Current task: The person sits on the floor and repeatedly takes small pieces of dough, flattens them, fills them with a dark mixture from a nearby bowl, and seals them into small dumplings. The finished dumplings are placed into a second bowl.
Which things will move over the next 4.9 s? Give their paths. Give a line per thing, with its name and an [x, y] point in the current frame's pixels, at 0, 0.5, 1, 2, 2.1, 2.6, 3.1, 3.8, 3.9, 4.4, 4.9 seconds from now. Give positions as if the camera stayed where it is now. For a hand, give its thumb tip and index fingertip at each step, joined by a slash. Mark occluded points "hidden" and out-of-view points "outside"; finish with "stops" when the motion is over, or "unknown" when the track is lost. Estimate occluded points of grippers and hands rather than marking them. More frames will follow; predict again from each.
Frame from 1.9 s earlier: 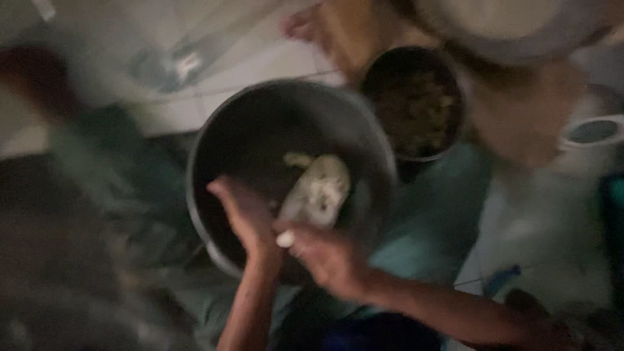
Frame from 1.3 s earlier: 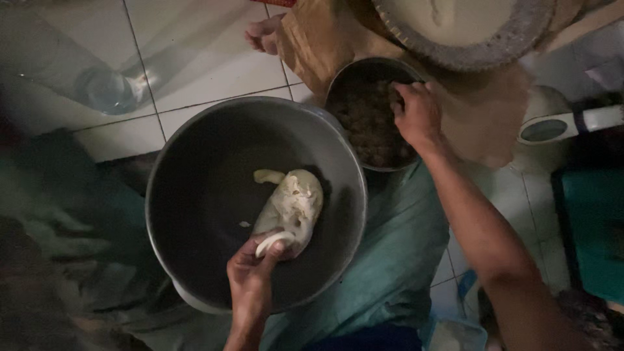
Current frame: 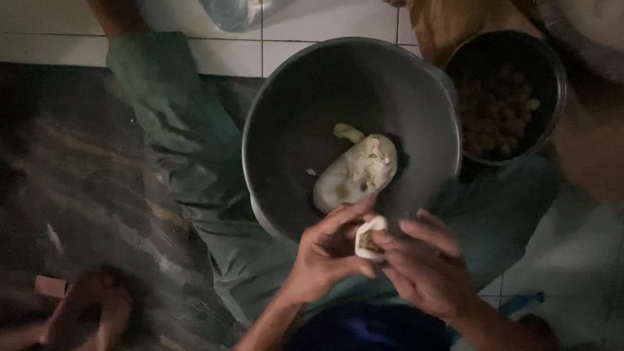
small piece of dough: [371, 239] [361, 233] [362, 221] hidden hidden hidden hidden hidden hidden hidden hidden
small piece of dough: [348, 133] [348, 133] [348, 133] [339, 131] [332, 138] [335, 178] [351, 181] [374, 187] [369, 188] [351, 190] [368, 179]
brown filling piece: [369, 240] [354, 232] hidden hidden hidden hidden hidden hidden hidden hidden hidden
left hand: [372, 267]/[373, 217] [338, 241]/[345, 214] [355, 230]/[366, 212] [295, 181]/[285, 154] [295, 178]/[287, 154] [314, 174]/[324, 170] [349, 181]/[313, 152] [369, 195]/[374, 173] [362, 196]/[367, 179] [352, 193]/[354, 186] [367, 190]/[367, 175]
right hand: [379, 262]/[386, 240] [381, 246]/[379, 228] [375, 244]/[386, 217] [346, 139]/[348, 127] [336, 148]/[333, 126] [338, 189]/[338, 176] [312, 204]/[323, 146] [379, 191]/[380, 175] [410, 176]/[419, 153] [503, 133]/[515, 120] [508, 133]/[522, 122]

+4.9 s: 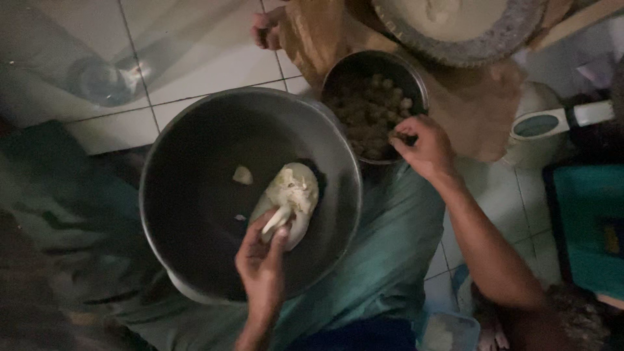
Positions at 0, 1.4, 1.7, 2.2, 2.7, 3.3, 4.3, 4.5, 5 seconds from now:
small piece of dough: [277, 219] [279, 270] [278, 268] [270, 258] hidden hidden hidden hidden hidden
small piece of dough: [243, 175] [243, 175] [243, 175] [243, 175] [243, 175] [243, 212] [317, 203] [289, 225] [279, 237]
brown filling piece: [397, 136] hidden [287, 270] hidden hidden hidden hidden hidden hidden
left hand: [282, 228]/[280, 213] [281, 286]/[281, 270] [260, 284]/[274, 245] [274, 264]/[269, 247] [180, 250]/[147, 222] [228, 221]/[229, 206] [292, 213]/[300, 190] [284, 230]/[290, 217] [287, 241]/[288, 233]
right hand: [393, 139]/[400, 128] [300, 276]/[303, 261] [298, 277]/[298, 244] [292, 270]/[292, 253] [268, 161]/[263, 149] [250, 223]/[238, 210] [317, 208]/[315, 193] [363, 140]/[364, 121] [390, 101]/[391, 82]

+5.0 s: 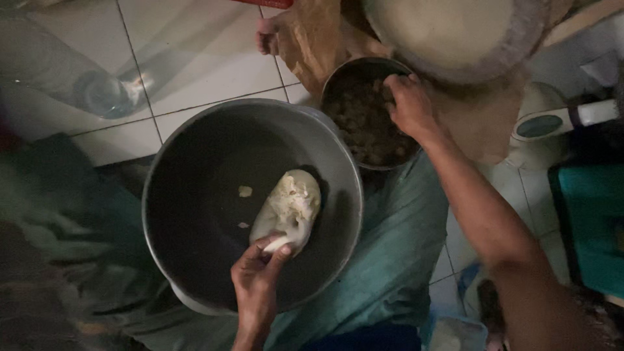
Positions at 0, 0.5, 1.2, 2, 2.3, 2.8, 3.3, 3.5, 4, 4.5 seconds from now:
large gray plastic basin: [253, 207] [253, 207] [253, 207] [253, 207] [253, 207] [253, 207] [253, 207] [253, 207] [253, 207] [252, 192]
small piece of dough: [277, 244] [287, 206] [300, 257] [281, 278] [276, 268] [277, 246] hidden hidden hidden hidden
small piece of dough: [245, 191] [245, 191] [245, 191] [245, 191] [245, 191] [245, 191] [249, 186] [250, 184] [255, 178] [272, 196]
brown filling piece: hidden [380, 127] [296, 256] [275, 286] hidden hidden hidden hidden hidden hidden
left hand: [284, 248]/[285, 240] [293, 232]/[283, 204] [310, 291]/[287, 244] [265, 312]/[267, 247] [272, 285]/[273, 263] [220, 272]/[245, 235] [172, 265]/[145, 242] [175, 264]/[152, 241] [176, 262]/[158, 244] [145, 223]/[136, 200]
right hand: [389, 107]/[389, 88] [387, 134]/[389, 121] [312, 271]/[308, 249] [287, 298]/[286, 262] [290, 293]/[284, 267] [283, 236]/[279, 210] [240, 201]/[235, 194] [254, 218]/[249, 211] [252, 178]/[247, 173] [269, 211]/[261, 193]

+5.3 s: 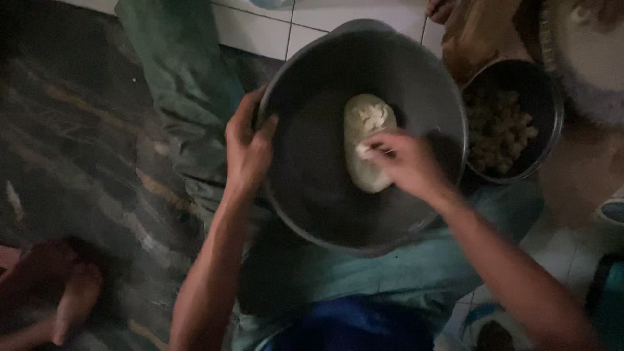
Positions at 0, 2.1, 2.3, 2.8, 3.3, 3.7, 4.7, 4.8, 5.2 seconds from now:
large gray plastic basin: [362, 138] [398, 144] stops
large lump of dough: [370, 139] [374, 118] stops
small piece of dough: [364, 150] [391, 196] [402, 195] [394, 191] [381, 200] [371, 207] [423, 192] [478, 173] [456, 196]
brown filling piece: hidden hidden hidden hidden hidden hidden [531, 161] [488, 189] [464, 213]
left hand: [271, 123]/[270, 93] [361, 181]/[354, 156] [373, 193]/[378, 158] [375, 186]/[374, 163] [360, 199]/[373, 177] [333, 144]/[329, 120] [409, 197]/[408, 186] [444, 202]/[446, 176] [438, 224]/[441, 189]
right hand: [370, 158]/[366, 151] [385, 179]/[385, 139] [391, 195]/[404, 143] [376, 199]/[383, 177] [377, 185]/[375, 148] [372, 209]/[372, 171] [544, 168]/[543, 156] [511, 193]/[505, 180] [438, 214]/[434, 204]

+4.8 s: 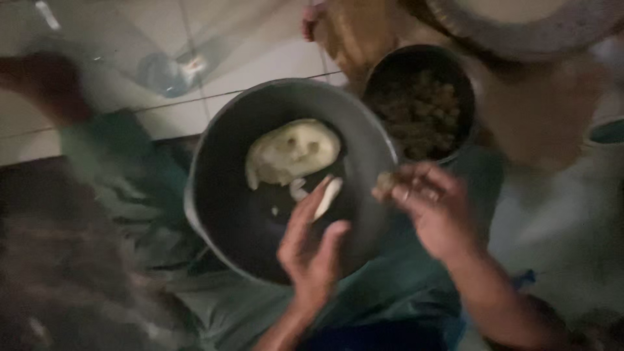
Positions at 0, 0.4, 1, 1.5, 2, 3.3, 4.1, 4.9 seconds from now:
small piece of dough: [328, 197] [337, 216] [330, 284] [325, 255] [307, 238] hidden hidden hidden
small piece of dough: [298, 189] [298, 189] [298, 189] [298, 189] [298, 189] [307, 229] hidden [300, 222]
brown filling piece: [384, 186] [365, 221] [331, 283] hidden hidden hidden hidden hidden
left hand: [335, 223]/[327, 199] [334, 247]/[311, 221] [316, 286]/[324, 267] [310, 270]/[315, 242] [268, 255]/[278, 222] [300, 228]/[302, 223] [270, 254]/[274, 210] [296, 229]/[302, 215]
right hand: [403, 183]/[396, 171] [345, 231]/[342, 222] [335, 300]/[341, 265] [332, 273]/[340, 230] [315, 229]/[309, 212] [311, 239]/[303, 217] [276, 258]/[261, 214] [413, 112]/[411, 100]

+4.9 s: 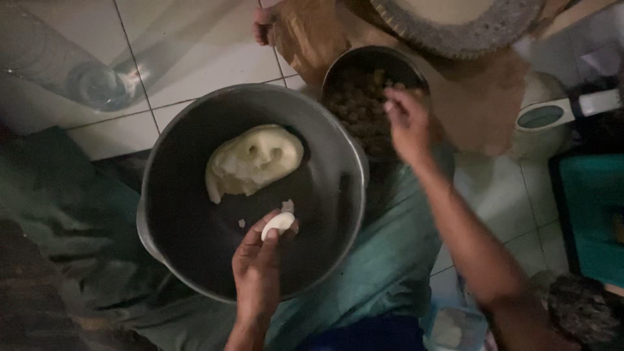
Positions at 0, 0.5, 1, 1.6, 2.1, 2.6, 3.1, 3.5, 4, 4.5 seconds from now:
small piece of dough: [278, 225] [282, 233] [310, 177] [300, 259] [277, 269] [281, 241] hidden hidden hidden hidden
small piece of dough: [288, 207] [288, 207] [288, 207] [288, 207] [288, 207] [288, 207] [288, 207] [284, 225] [268, 225] [281, 220]
brown filling piece: hidden hidden [335, 191] [302, 258] [275, 269] hidden hidden hidden hidden hidden
left hand: [274, 232]/[279, 217] [288, 234]/[287, 228] [306, 205]/[302, 181] [312, 283]/[293, 231] [266, 276]/[260, 239] [280, 253]/[280, 241] [191, 239]/[153, 212] [210, 226]/[195, 206] [265, 232]/[262, 216] [266, 243]/[270, 222]
right hand: [384, 109]/[382, 97] [377, 96]/[387, 91] [345, 180]/[339, 169] [316, 276]/[314, 257] [304, 270]/[302, 247] [306, 253]/[303, 242] [299, 165]/[285, 156] [277, 219]/[265, 214] [275, 236]/[266, 213] [248, 241]/[235, 203]

